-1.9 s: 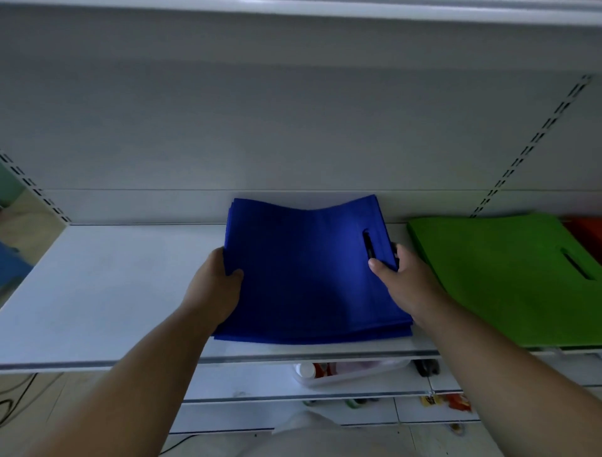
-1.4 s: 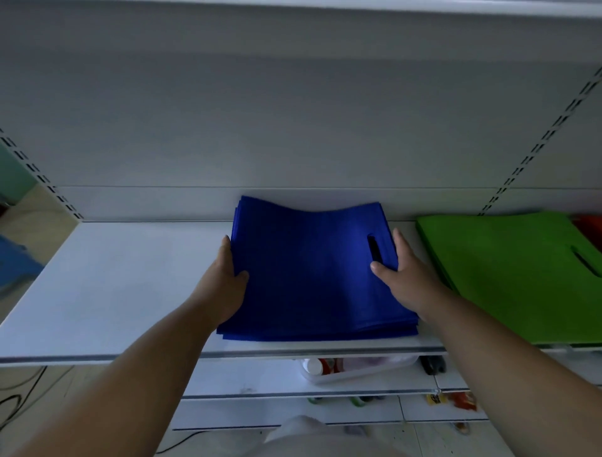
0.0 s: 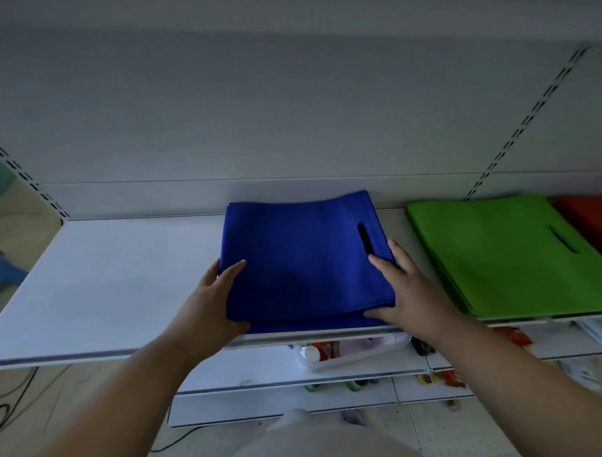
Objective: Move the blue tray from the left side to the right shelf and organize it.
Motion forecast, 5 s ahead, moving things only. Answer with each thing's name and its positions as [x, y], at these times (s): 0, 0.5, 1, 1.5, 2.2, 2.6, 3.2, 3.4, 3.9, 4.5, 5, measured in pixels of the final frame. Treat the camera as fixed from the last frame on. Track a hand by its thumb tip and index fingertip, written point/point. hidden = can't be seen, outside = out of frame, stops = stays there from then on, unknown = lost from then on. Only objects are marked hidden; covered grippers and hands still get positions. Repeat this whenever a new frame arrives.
stack of blue fabric bags: [304, 261] [304, 262] [302, 260] [309, 264] [278, 260] [275, 260] [279, 259] [284, 242] [278, 261] stops
left hand: [250, 323]/[240, 257] [244, 312]/[247, 259] [242, 271]/[249, 251] [249, 325]/[248, 276] [199, 293]/[205, 263] [196, 301]/[212, 281] [206, 255]/[216, 245] [202, 257]/[208, 223] [204, 262]/[216, 235] [218, 299]/[200, 262] [215, 319]/[202, 271]
right hand: [362, 314]/[368, 249] [367, 307]/[376, 259] [348, 320]/[362, 273] [351, 326]/[361, 288] [356, 310]/[371, 264] [334, 316]/[350, 249] [340, 234]/[354, 229] [351, 239]/[355, 225] [352, 229]/[359, 229] [334, 329]/[359, 254] [336, 316]/[351, 253]

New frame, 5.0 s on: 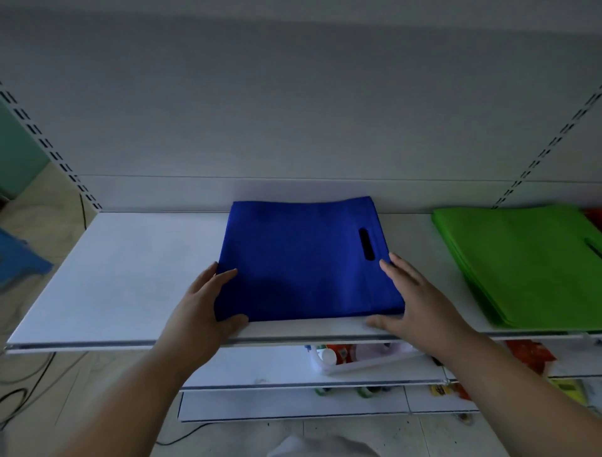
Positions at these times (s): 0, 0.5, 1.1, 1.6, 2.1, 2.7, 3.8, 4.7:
left hand: [244, 316]/[232, 268] [245, 317]/[228, 274] [224, 284]/[212, 276] [232, 274]/[238, 274] [229, 295]/[228, 298] [240, 267]/[245, 259] [239, 250]/[243, 233] [244, 324]/[230, 254]
right hand: [365, 319]/[381, 256] [369, 314]/[381, 259] [366, 324]/[370, 285] [277, 318]/[290, 273] [354, 313]/[369, 268] [292, 300]/[299, 266] [367, 237]/[363, 230] [360, 312]/[389, 257]

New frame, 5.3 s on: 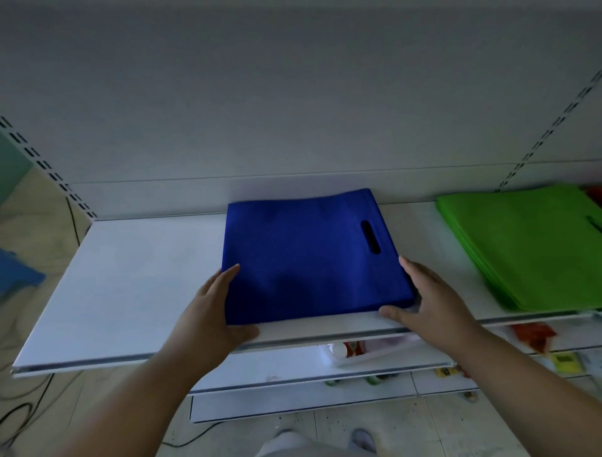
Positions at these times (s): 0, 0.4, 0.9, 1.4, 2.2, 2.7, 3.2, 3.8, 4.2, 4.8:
left hand: [258, 326]/[233, 261] [247, 261]/[227, 246] [248, 226]/[249, 230] [250, 226]/[247, 216] [248, 206]/[243, 195] [235, 230]/[236, 215] [256, 292]/[235, 261] [239, 285]/[222, 279] [246, 283]/[246, 282] [238, 286]/[243, 278]
right hand: [376, 310]/[397, 253] [388, 229]/[388, 244] [366, 212]/[377, 221] [365, 204]/[376, 205] [388, 185]/[367, 189] [406, 211]/[397, 209] [383, 318]/[404, 248] [385, 308]/[396, 254] [309, 323]/[323, 268] [372, 305]/[375, 263]

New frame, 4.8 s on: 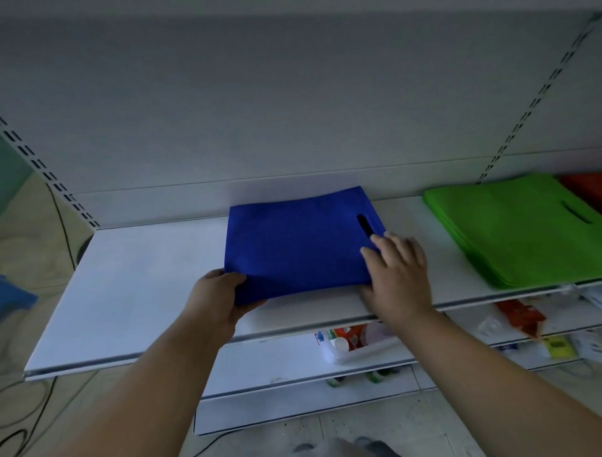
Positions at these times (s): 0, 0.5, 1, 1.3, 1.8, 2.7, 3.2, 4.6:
left hand: [242, 280]/[246, 273] [241, 281]/[245, 280] [245, 229]/[246, 236] [241, 236]/[247, 220] [245, 232]/[250, 220] [243, 274]/[239, 258] [236, 285]/[239, 282] [267, 303]/[244, 266]
right hand: [370, 293]/[370, 253] [385, 284]/[393, 249] [364, 206]/[365, 217] [368, 211]/[364, 215] [381, 190]/[362, 200] [364, 295]/[389, 236] [361, 297]/[369, 269] [382, 294]/[393, 240]

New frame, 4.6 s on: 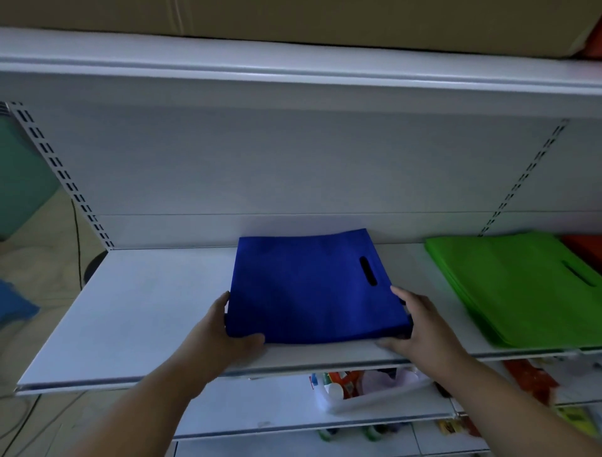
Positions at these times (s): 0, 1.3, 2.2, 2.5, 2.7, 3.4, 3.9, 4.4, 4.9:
left hand: [261, 338]/[244, 298] [249, 307]/[249, 316] [244, 307]/[241, 318] [247, 270]/[248, 278] [247, 266]/[254, 262] [238, 273]/[233, 261] [229, 282]/[226, 272] [226, 311]/[225, 303] [228, 304]/[236, 313]
right hand: [377, 340]/[391, 285] [357, 339]/[380, 281] [373, 328]/[390, 281] [372, 253]/[369, 260] [368, 248]/[363, 255] [380, 256]/[378, 252] [386, 265]/[383, 258] [371, 303]/[384, 281] [324, 310]/[328, 297]

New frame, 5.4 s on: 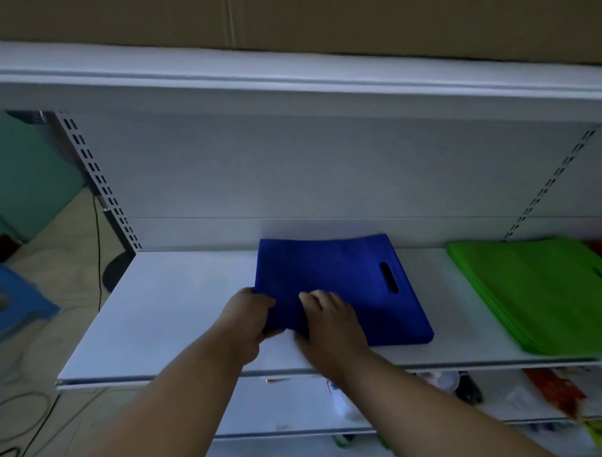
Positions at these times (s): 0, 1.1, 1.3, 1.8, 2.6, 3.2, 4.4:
left hand: [269, 307]/[274, 295] [282, 350]/[261, 290] [286, 350]/[277, 296] [273, 275]/[276, 276] [269, 268]/[277, 263] [261, 264]/[264, 270] [266, 326]/[275, 319]
right hand: [293, 326]/[301, 291] [404, 344]/[414, 290] [401, 344]/[419, 293] [386, 261]/[389, 274] [387, 249]/[383, 253] [391, 254]/[391, 252] [391, 346]/[411, 282]

